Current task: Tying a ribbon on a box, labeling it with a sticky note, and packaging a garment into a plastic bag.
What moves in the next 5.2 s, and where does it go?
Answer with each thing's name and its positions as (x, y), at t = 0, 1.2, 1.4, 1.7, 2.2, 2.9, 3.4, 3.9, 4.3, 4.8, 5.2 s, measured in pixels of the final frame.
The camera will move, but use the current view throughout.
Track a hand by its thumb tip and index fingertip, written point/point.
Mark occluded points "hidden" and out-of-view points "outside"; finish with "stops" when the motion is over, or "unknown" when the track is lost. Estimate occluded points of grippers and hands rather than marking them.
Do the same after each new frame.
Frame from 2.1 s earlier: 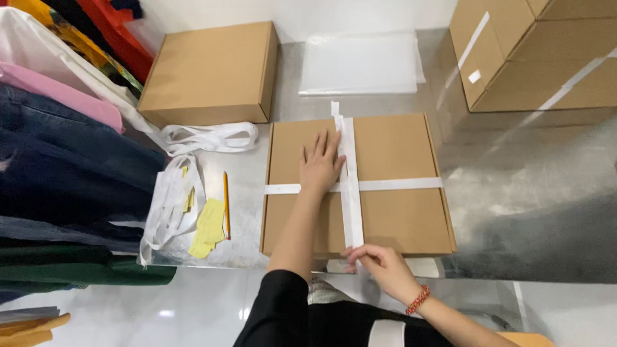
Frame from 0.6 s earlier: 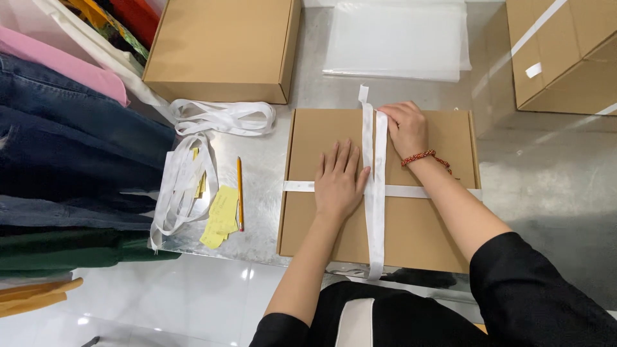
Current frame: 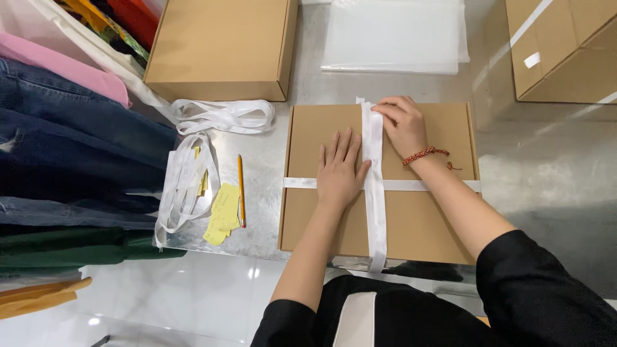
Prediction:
white ribbon: (374, 183) (380, 184) (379, 182) (377, 184) (374, 180) (376, 182) (372, 183) (366, 176) (368, 172) (370, 173) (371, 176)
left hand: (370, 162)/(358, 137) (373, 159)/(364, 156) (376, 155)/(366, 155) (373, 150)/(365, 151) (378, 142)/(372, 139) (375, 174)/(367, 181) (375, 171)/(369, 175) (370, 172)/(367, 174) (370, 170)/(367, 171) (372, 171)/(368, 170) (375, 173)/(369, 169)
right hand: (380, 112)/(373, 111) (380, 172)/(383, 171) (379, 172)/(380, 170) (379, 177)/(379, 177) (370, 182)/(371, 182) (370, 183)/(372, 180) (370, 191)/(371, 183) (363, 144)/(368, 143) (351, 140)/(364, 150) (373, 137)/(383, 137) (444, 152)/(463, 128)

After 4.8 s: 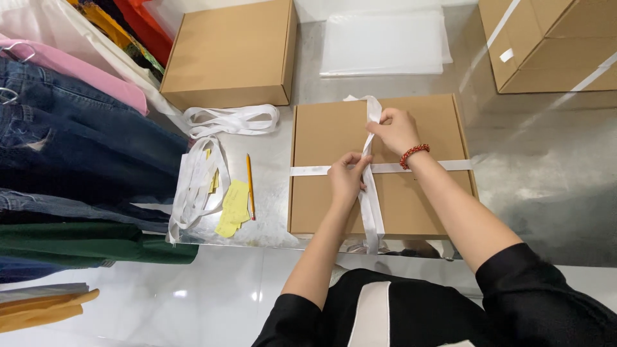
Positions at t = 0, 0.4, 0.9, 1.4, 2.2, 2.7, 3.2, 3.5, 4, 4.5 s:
white ribbon: (367, 162) (368, 163) (369, 167) (373, 170) (380, 173) (367, 172) (364, 170) (359, 164) stops
left hand: (369, 160)/(365, 160) (371, 160)/(366, 158) (371, 163)/(368, 160) (374, 168)/(369, 165) (374, 176)/(369, 172) (363, 172)/(358, 167) (339, 165)/(338, 163) (339, 162)/(337, 162) (334, 169)/(332, 171) (347, 134)/(347, 147)
right hand: (368, 129)/(377, 129) (432, 136)/(447, 115) (379, 164)/(364, 149) (385, 163)/(381, 167) (396, 186)/(400, 188) (381, 186)/(388, 192) (391, 177)/(390, 189) (383, 153)/(390, 171) (363, 166)/(370, 182) (373, 158)/(366, 174)

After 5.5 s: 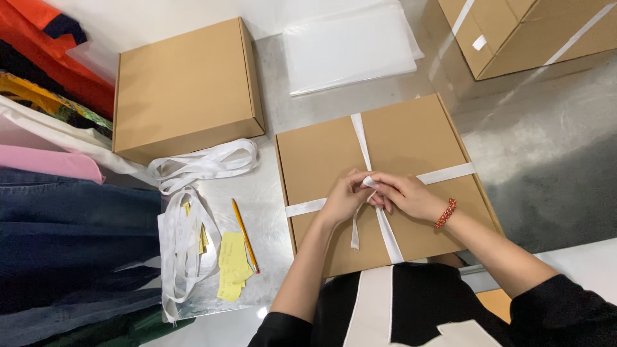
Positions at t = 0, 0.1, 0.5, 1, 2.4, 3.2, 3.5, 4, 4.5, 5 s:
white ribbon: (371, 185) (370, 184) (368, 184) (374, 183) (380, 185) (384, 189) (377, 185) (376, 186) (379, 178) (379, 185)
left hand: (374, 189)/(382, 170) (375, 191)/(381, 175) (378, 186)/(383, 179) (376, 183)/(379, 174) (372, 194)/(380, 190) (376, 199)/(385, 192) (348, 191)/(354, 184) (358, 183)/(359, 172) (378, 182)/(375, 179) (379, 179)/(375, 178)
right hand: (379, 184)/(363, 187) (380, 185)/(361, 184) (384, 191)/(361, 184) (387, 184)/(386, 177) (396, 180)/(388, 176) (397, 190)/(397, 190) (415, 174)/(414, 175) (413, 166)/(412, 171) (396, 184)/(391, 165) (398, 210)/(400, 211)

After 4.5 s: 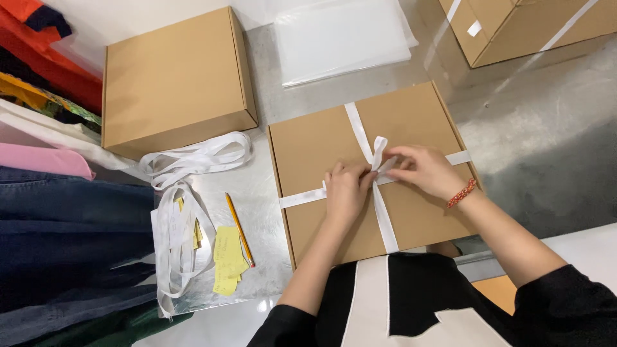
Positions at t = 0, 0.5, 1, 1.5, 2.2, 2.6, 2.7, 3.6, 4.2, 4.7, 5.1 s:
white ribbon: (376, 171) (377, 178) (377, 181) (373, 183) (375, 181) (381, 177) (380, 177) (380, 177) (377, 177) stops
left hand: (376, 175)/(372, 172) (376, 172)/(373, 170) (350, 191)/(345, 177) (356, 210)/(354, 211) (362, 204)/(347, 211) (376, 184)/(374, 180) (374, 184)/(371, 180) (375, 182)/(374, 179) (356, 176)/(353, 164) (351, 180)/(347, 169) (348, 184)/(346, 173)
right hand: (394, 177)/(389, 157) (396, 203)/(398, 204) (385, 173)/(379, 169) (376, 186)/(379, 184) (395, 167)/(399, 153) (389, 186)/(397, 172) (390, 191)/(395, 176) (396, 191)/(398, 192) (415, 154)/(414, 140) (388, 155)/(395, 152) (404, 154)/(403, 153)

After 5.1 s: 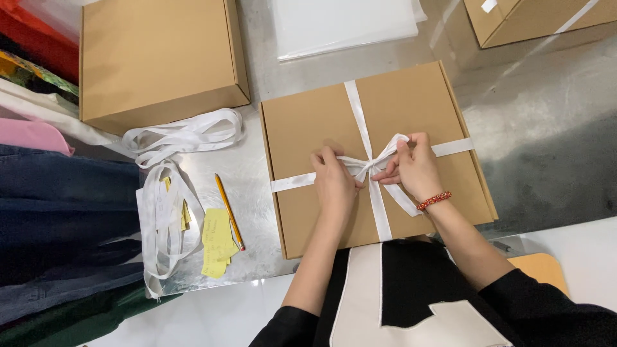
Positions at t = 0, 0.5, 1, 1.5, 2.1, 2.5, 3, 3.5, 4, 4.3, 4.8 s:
white ribbon: (371, 165) (371, 163) (372, 164) (345, 176) stops
yellow sticky note: (218, 230) (218, 230) (218, 230) (218, 230) (218, 230) (218, 230) (209, 221) (209, 222) (203, 228) (190, 223) (222, 206)
left hand: (344, 172)/(343, 159) (343, 169)/(332, 151) (333, 159)/(320, 142) (262, 185)/(261, 177) (208, 235)/(197, 230) (214, 239)/(193, 240) (218, 233)/(200, 229) (216, 234)/(194, 227) (197, 237)/(199, 244) (190, 233)/(187, 228) (219, 225)/(214, 213)
right hand: (405, 141)/(404, 141) (415, 143)/(413, 141) (413, 139)/(418, 136) (368, 130)/(366, 121) (267, 180)/(259, 161) (270, 176)/(259, 157) (267, 178)/(256, 160) (269, 178)/(258, 161) (265, 180)/(256, 164) (240, 191)/(233, 181) (232, 196)/(224, 188)

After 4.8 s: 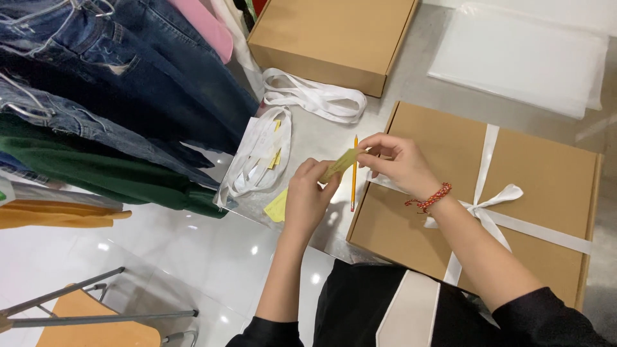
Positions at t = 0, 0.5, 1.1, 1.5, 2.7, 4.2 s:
yellow sticky note: (340, 165) (386, 166) (389, 157) (399, 168) (410, 184) (421, 187)
left hand: (337, 177)/(340, 165) (387, 183)/(377, 152) (395, 173)/(387, 150) (379, 170)/(383, 159) (405, 175)/(407, 175) (416, 183)/(416, 176)
right hand: (361, 161)/(358, 151) (401, 151)/(402, 149) (407, 158)/(409, 151) (421, 169)/(414, 152) (442, 181)/(426, 184) (427, 187)/(424, 186)

